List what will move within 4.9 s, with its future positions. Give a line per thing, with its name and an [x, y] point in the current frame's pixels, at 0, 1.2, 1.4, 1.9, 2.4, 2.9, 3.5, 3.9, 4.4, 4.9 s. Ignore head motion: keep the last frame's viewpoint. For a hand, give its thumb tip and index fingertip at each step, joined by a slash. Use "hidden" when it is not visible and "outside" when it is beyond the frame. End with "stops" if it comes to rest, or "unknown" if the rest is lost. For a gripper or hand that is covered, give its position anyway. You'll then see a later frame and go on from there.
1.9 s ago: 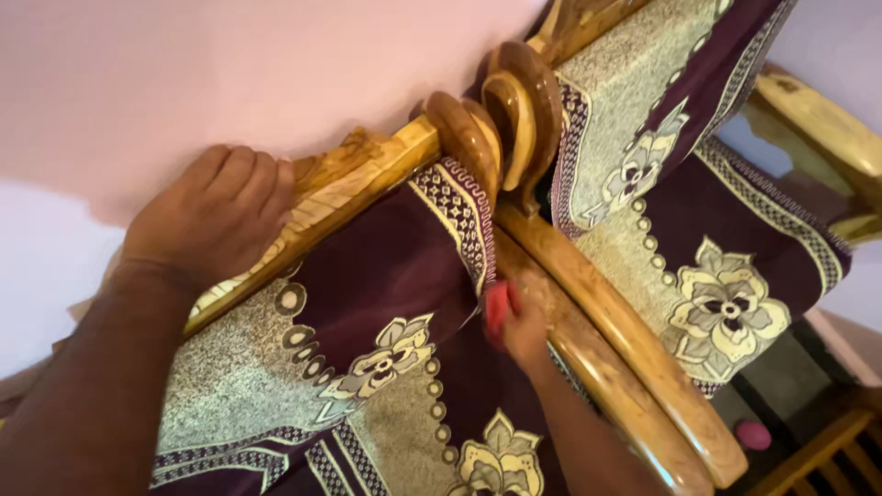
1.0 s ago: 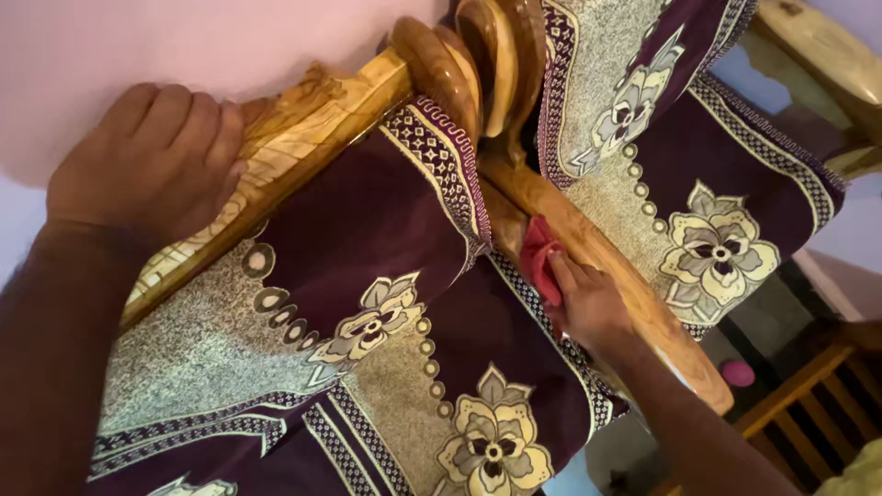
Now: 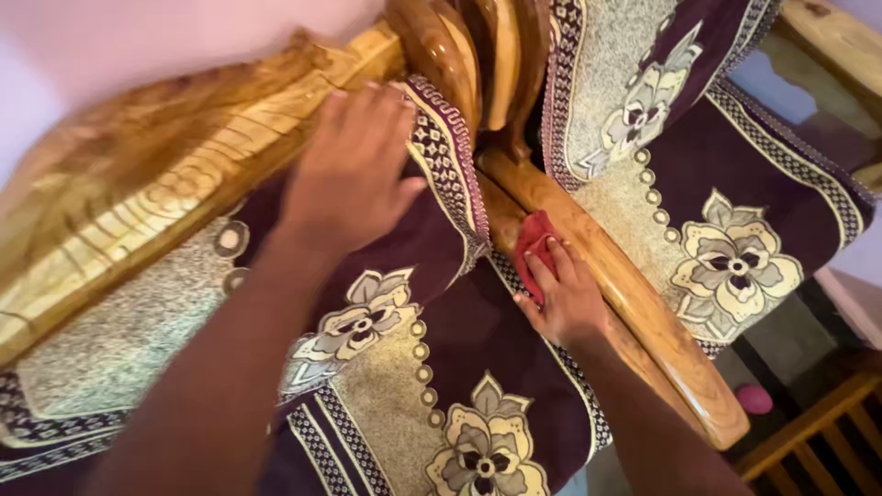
red cleaning cloth: [533, 248] [492, 229] [487, 218] [502, 227] [521, 239] [484, 222] [489, 226] [481, 187] [491, 164] [464, 48]
left hand: [417, 184]/[403, 100] [411, 155]/[414, 109] [414, 150]/[417, 107] [413, 151]/[417, 109] [418, 146]/[415, 105] [417, 147]/[416, 105] stops
right hand: [519, 299]/[533, 253] [482, 205]/[474, 178] [477, 181]/[474, 171] [463, 156]/[457, 149] [548, 281]/[526, 249] [500, 255]/[482, 233] [476, 185]/[471, 173] [485, 171]/[486, 149] [494, 149]/[499, 125] [448, 73]/[469, 28]

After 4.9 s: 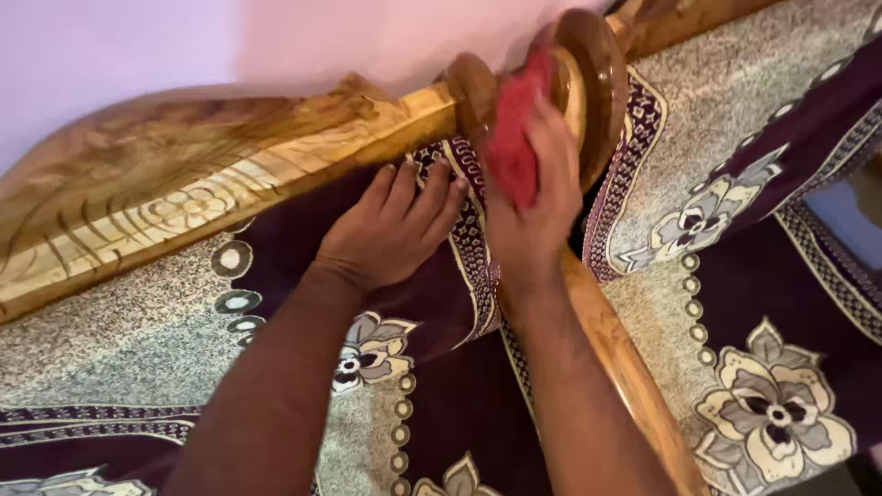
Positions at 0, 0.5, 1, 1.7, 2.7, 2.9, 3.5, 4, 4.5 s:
red cleaning cloth: [517, 131] [555, 324] [587, 297] [574, 355] [541, 302] [521, 280] [551, 316] [630, 473] [587, 363]
left hand: [439, 219]/[456, 176] [442, 218]/[452, 175] [445, 219]/[455, 174] [445, 217]/[449, 181] [442, 216]/[451, 177] [444, 216]/[453, 176] [433, 222]/[440, 181] [426, 222]/[435, 180] [436, 224]/[445, 181]
right hand: [493, 151]/[527, 114] [580, 288]/[553, 285] [578, 400]/[574, 353] [501, 429]/[499, 397] [514, 346]/[533, 291] [501, 309]/[517, 257] [531, 392]/[526, 337] outside [526, 375]/[533, 325]

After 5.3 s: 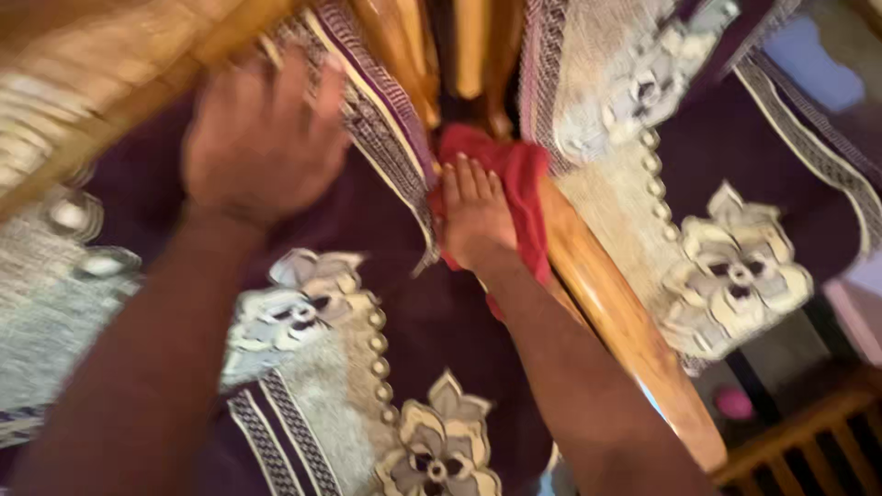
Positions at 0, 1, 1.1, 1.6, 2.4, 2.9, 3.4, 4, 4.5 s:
red cleaning cloth: [499, 197] [655, 440] [655, 452] [598, 454] [620, 481] [656, 427] [649, 382] [657, 423] [636, 376]
left hand: [337, 126]/[324, 61] [545, 306]/[502, 290] [520, 282]/[498, 287] [516, 287]/[503, 305] stops
right hand: [438, 215]/[450, 160] [609, 480]/[631, 446] [618, 493]/[639, 459] [653, 463]/[651, 466] [643, 489]/[656, 474] [621, 483]/[622, 437] [595, 355]/[595, 321] [611, 472]/[629, 428] [609, 361]/[626, 322]

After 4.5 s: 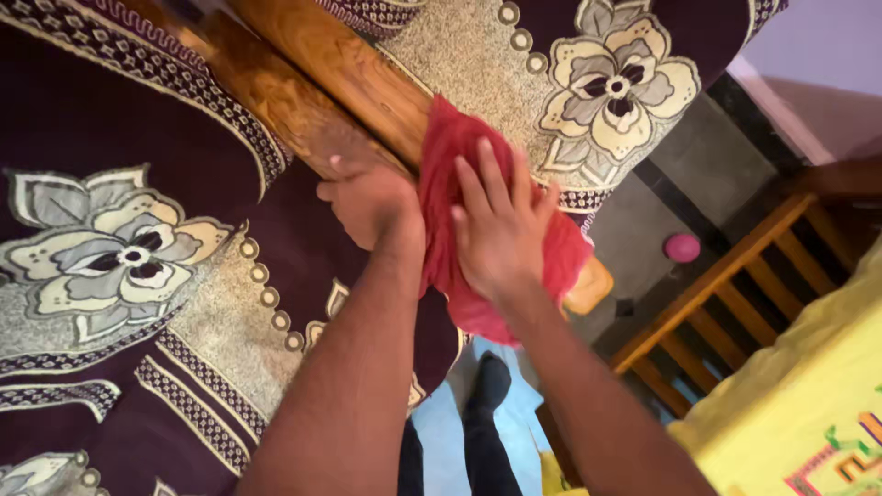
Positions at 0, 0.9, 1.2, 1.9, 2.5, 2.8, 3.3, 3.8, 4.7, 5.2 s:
red cleaning cloth: [493, 220] [497, 227] [505, 242] [527, 301] [509, 322] [510, 335] [504, 312] [508, 315] [511, 324] [506, 310]
right hand: [459, 213]/[466, 163] [436, 226]/[431, 183] [461, 295]/[459, 247] [533, 343]/[539, 325] [518, 348]/[514, 320] [532, 360]/[529, 335] [504, 336]/[517, 299] [491, 359]/[526, 323] [471, 359]/[520, 308] [469, 364]/[524, 304]

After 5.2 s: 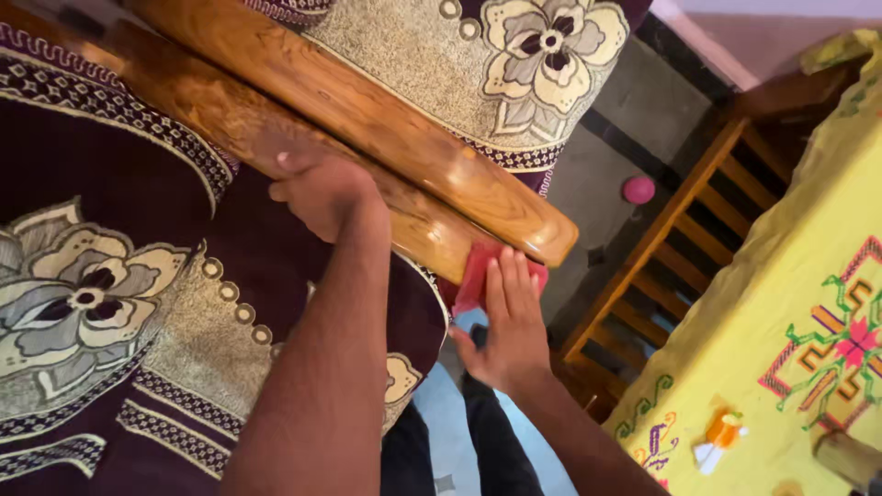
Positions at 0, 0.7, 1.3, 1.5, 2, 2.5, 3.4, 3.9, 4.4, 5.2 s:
red cleaning cloth: [485, 276] [490, 286] [463, 264] [449, 261] [486, 266] [493, 277] [520, 386] [473, 318] [476, 256] [430, 206]
left hand: [280, 157]/[297, 185] [358, 232]/[327, 225] [463, 303]/[463, 296] [429, 286]/[432, 286] [392, 242]/[386, 241] [499, 321]/[495, 320] [512, 432]/[496, 438] [599, 451]/[586, 448] [467, 285]/[445, 253] [464, 224]/[459, 181]
right hand: [460, 334]/[501, 265] [469, 335]/[507, 274] [465, 307]/[473, 245] [428, 286]/[435, 207] [374, 217]/[373, 144] [490, 293]/[508, 239] [523, 399]/[513, 382] [603, 315]/[604, 314] [486, 282]/[477, 246] [399, 250]/[377, 191]

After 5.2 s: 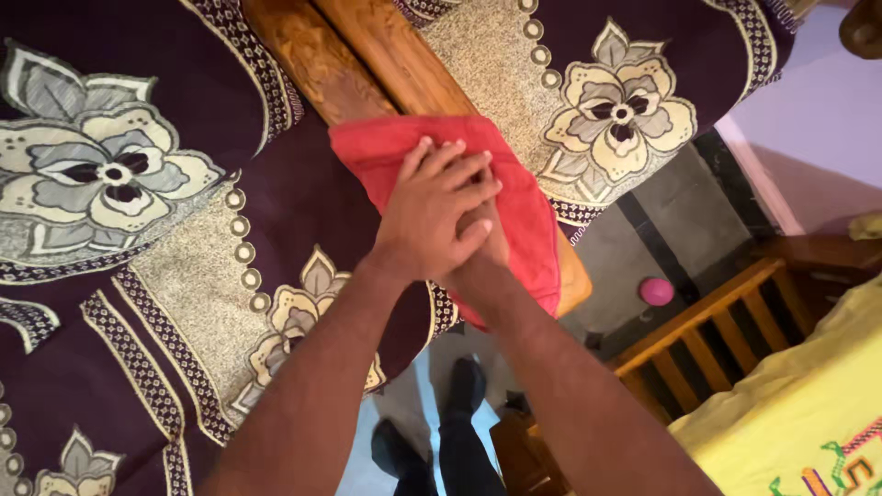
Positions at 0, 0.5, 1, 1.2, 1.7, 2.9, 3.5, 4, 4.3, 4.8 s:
red cleaning cloth: [462, 200] [476, 230] [503, 275] [508, 286] [525, 301] [529, 295] [508, 316] [503, 308] [491, 316] [498, 303]
left hand: [488, 226]/[498, 184] [508, 269]/[510, 227] [553, 369]/[562, 321] [550, 388]/[558, 334] [526, 326]/[497, 276] [483, 280]/[458, 283] [501, 314]/[485, 321] [509, 331]/[493, 281] [501, 347]/[497, 311] [495, 336]/[475, 309]
right hand: [415, 234]/[418, 169] [451, 257]/[458, 208] [541, 332]/[529, 279] [535, 342]/[527, 291] [484, 348]/[502, 318] [501, 289]/[508, 297] [512, 309]/[511, 305] [509, 270]/[514, 277] [514, 282]/[516, 283] [500, 265]/[502, 271]

